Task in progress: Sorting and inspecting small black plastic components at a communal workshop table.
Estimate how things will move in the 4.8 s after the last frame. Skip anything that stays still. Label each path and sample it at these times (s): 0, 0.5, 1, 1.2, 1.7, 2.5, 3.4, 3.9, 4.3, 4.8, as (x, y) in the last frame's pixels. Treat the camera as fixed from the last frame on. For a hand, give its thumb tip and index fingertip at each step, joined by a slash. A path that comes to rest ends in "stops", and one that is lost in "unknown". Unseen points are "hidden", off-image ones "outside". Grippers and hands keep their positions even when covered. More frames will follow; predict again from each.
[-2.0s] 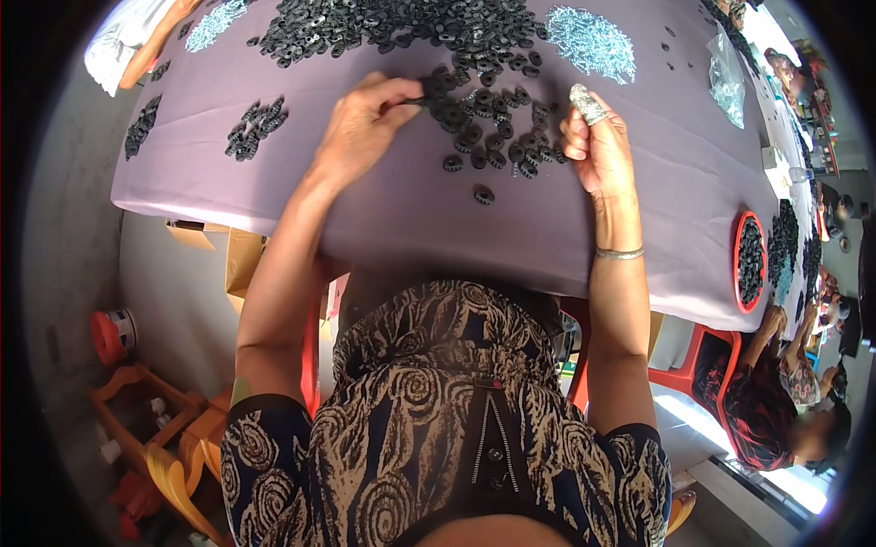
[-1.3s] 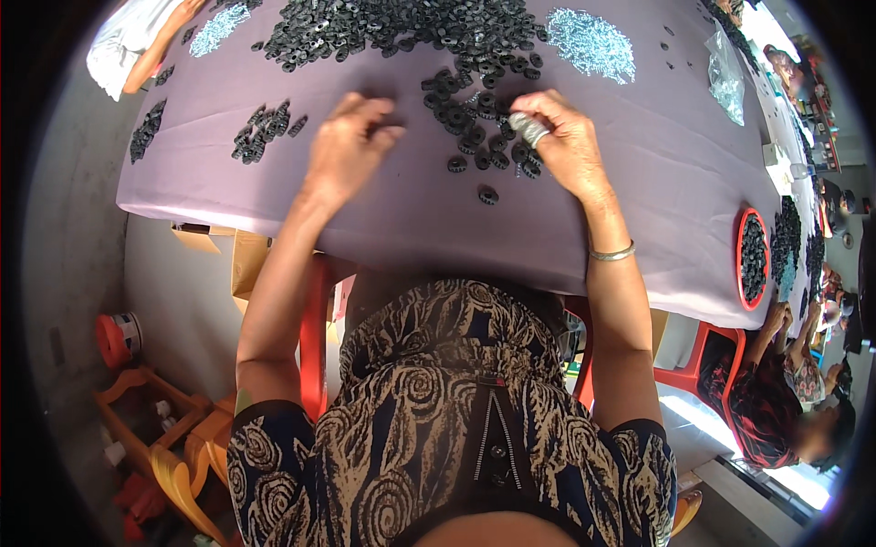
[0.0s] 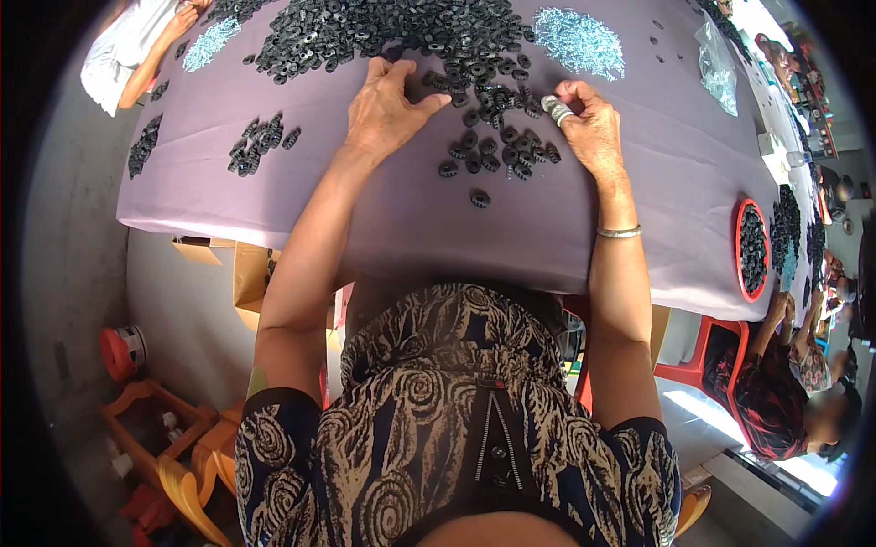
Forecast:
bunch of black plastic pieces: (490, 104) (493, 95) (488, 92) (489, 92) (483, 86) (491, 94) (486, 121) (486, 107) (483, 108) (483, 147)
left hand: (437, 97)/(417, 69) (474, 116)/(462, 93) (481, 120)/(478, 80) (484, 120)/(485, 83) (453, 91)/(476, 63) (473, 98)/(489, 68) (457, 69)/(452, 60) (466, 117)/(468, 104) (479, 109)/(491, 99) (472, 98)/(486, 88)
right hand: (543, 104)/(556, 93) (513, 117)/(515, 86) (497, 111)/(493, 73) (497, 111)/(491, 75) (517, 94)/(507, 60) (506, 102)/(498, 84) (536, 89)/(536, 87) (494, 114)/(492, 103) (496, 107)/(491, 96) (523, 103)/(517, 95)

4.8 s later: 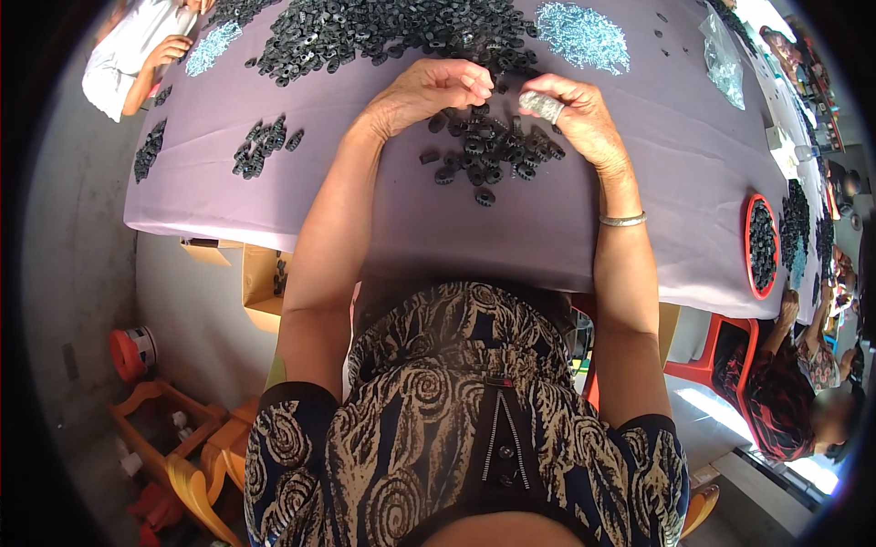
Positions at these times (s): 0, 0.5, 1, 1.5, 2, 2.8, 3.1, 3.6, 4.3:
black oval plastic piece: hidden (423, 111) (423, 111) (419, 113) (416, 103) (406, 96) (407, 100) (411, 122) (477, 135)
left hand: (476, 96)/(490, 85) (420, 91)/(425, 78) (408, 111)/(413, 92) (423, 121)/(424, 103) (418, 109)/(423, 91) (410, 101)/(410, 88) (415, 104)/(407, 98) (414, 126)/(406, 118) (478, 143)/(482, 133)
right hand: (527, 99)/(521, 91) (555, 124)/(552, 118) (568, 135)/(565, 129) (563, 135)/(562, 132) (565, 135)/(563, 134) (563, 135)/(563, 132) (547, 150)/(545, 142) (534, 179)/(517, 166) (539, 131)/(535, 121)

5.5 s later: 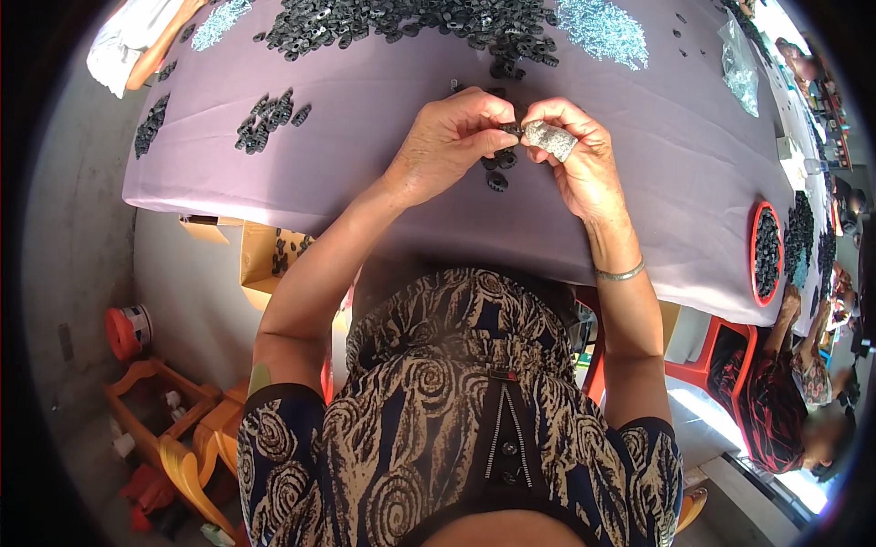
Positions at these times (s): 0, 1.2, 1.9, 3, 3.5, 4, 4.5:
black oval plastic piece: (509, 129) (458, 97) (458, 95) (482, 98) (484, 102) stops
left hand: (508, 136)/(513, 126) (458, 104)/(459, 94) (458, 100)/(460, 93) (478, 105)/(483, 96) (482, 110)/(487, 100) stops
right hand: (532, 129)/(531, 122) (570, 86)/(563, 78) (524, 77)/(525, 69) (499, 97)/(496, 90) (500, 100)/(498, 94) (500, 106)/(497, 99) (503, 108)/(498, 105)

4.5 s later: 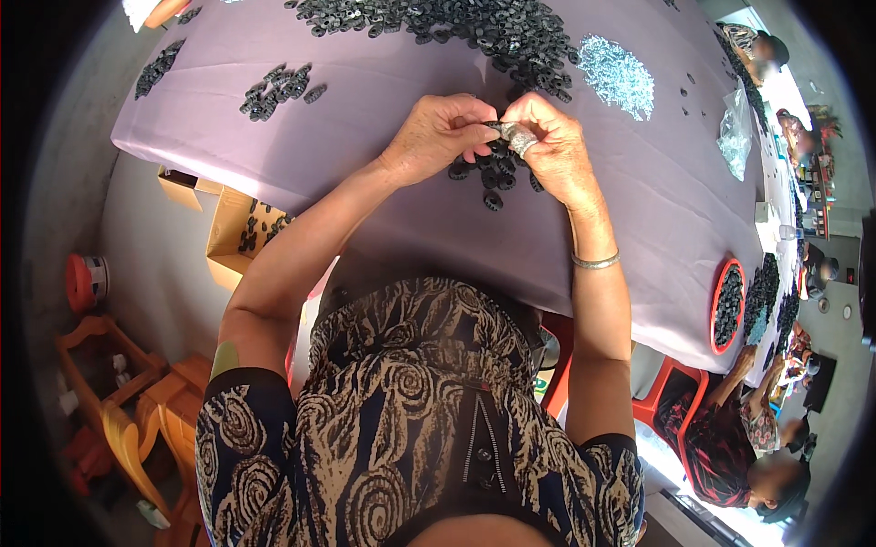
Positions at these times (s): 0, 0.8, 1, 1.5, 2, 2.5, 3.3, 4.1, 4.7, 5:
black oval plastic piece: (493, 126) (510, 120) (534, 135) (451, 98) (384, 76) hidden hidden hidden hidden hidden
bunch of black plastic pieces: (495, 165) (495, 165) (495, 165) (495, 165) (495, 165) (495, 165) (495, 165) (540, 117) (501, 149) (501, 149)
left hand: (491, 132)/(497, 124) (503, 128)/(516, 116) (531, 147)/(540, 134) (530, 158)/(540, 149) (372, 87)/(382, 68) (311, 76)/(309, 63) (442, 129)/(447, 89) (511, 116)/(527, 97) (504, 93)/(530, 82) (485, 82)/(498, 69)
right hand: (513, 131)/(510, 127) (553, 110)/(517, 133) (564, 125)/(534, 171) (556, 131)/(508, 149) (558, 158)/(558, 178) (598, 168)/(597, 191) (561, 190)/(587, 165) (525, 125)/(531, 104) (548, 127)/(551, 111) (550, 129)/(549, 118)

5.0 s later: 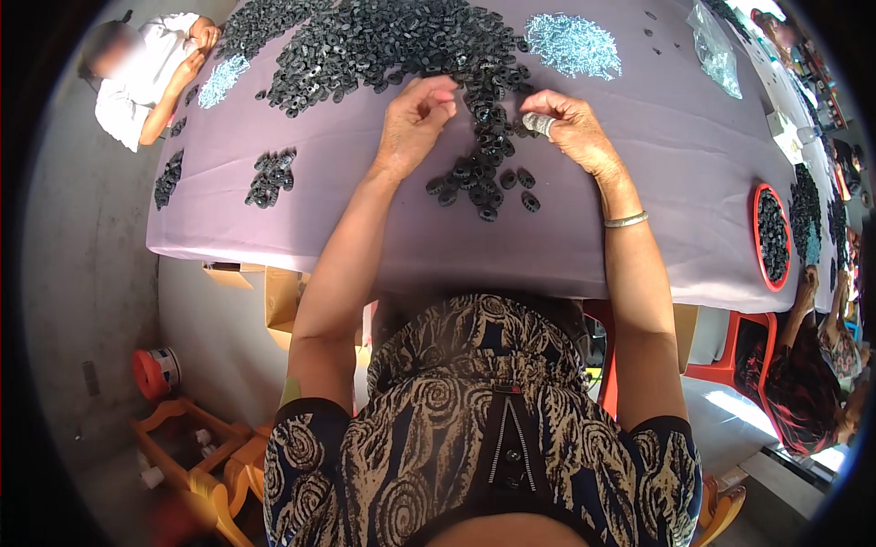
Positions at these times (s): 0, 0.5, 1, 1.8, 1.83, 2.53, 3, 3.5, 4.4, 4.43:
bunch of black plastic pieces: (485, 157) (485, 157) (495, 133) (490, 112) (489, 110) (496, 141) (496, 141) (496, 141) (489, 110) (490, 109)
left hand: (450, 104)/(456, 87) (452, 205)/(441, 165) (469, 149)/(454, 117) (483, 129)/(489, 95) (481, 128)/(486, 94) (437, 89)/(436, 91) (428, 75)/(428, 114) (465, 103)/(444, 94) (486, 126)/(482, 98) (485, 126)/(482, 98)
right hand: (528, 123)/(524, 113) (530, 113)/(527, 107) (526, 141)/(528, 118) (507, 119)/(502, 97) (508, 118)/(503, 97) (554, 84)/(549, 91) (580, 71)/(576, 113) (533, 91)/(544, 86) (496, 116)/(494, 101) (496, 117)/(495, 104)

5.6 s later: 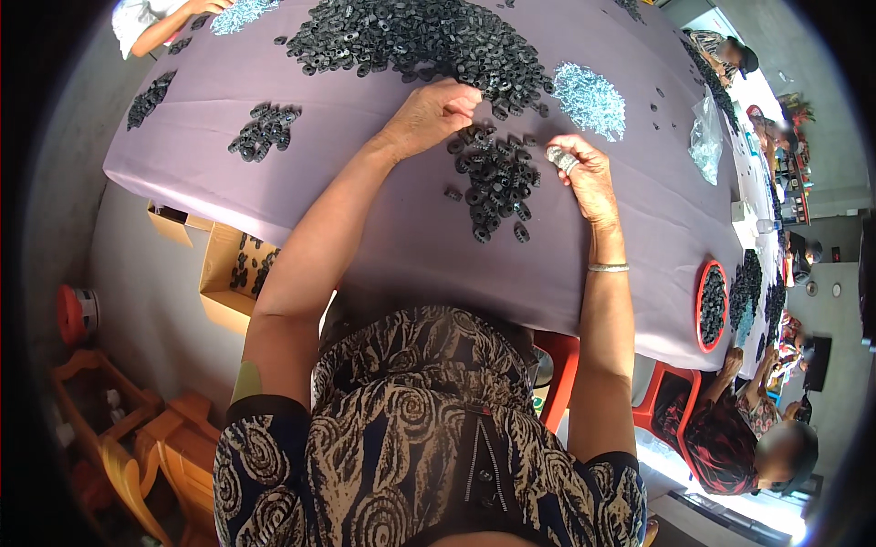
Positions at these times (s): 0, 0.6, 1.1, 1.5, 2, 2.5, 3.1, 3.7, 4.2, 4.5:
left hand: (464, 115)/(480, 102) (473, 157)/(483, 130) (465, 152)/(493, 128) (452, 120)/(473, 112) (463, 142)/(472, 140) (463, 130)/(472, 132) (453, 130)/(472, 126) (460, 129)/(478, 127) (460, 122)/(475, 121) (488, 134)/(492, 119)
right hand: (551, 153)/(547, 148) (500, 171)/(507, 147) (513, 168)/(507, 152) (547, 163)/(542, 151) (541, 158)/(539, 152) (541, 159)/(539, 154) (540, 157)/(538, 151) (529, 211)/(531, 206) (528, 215)/(531, 210) (537, 203)/(542, 199)

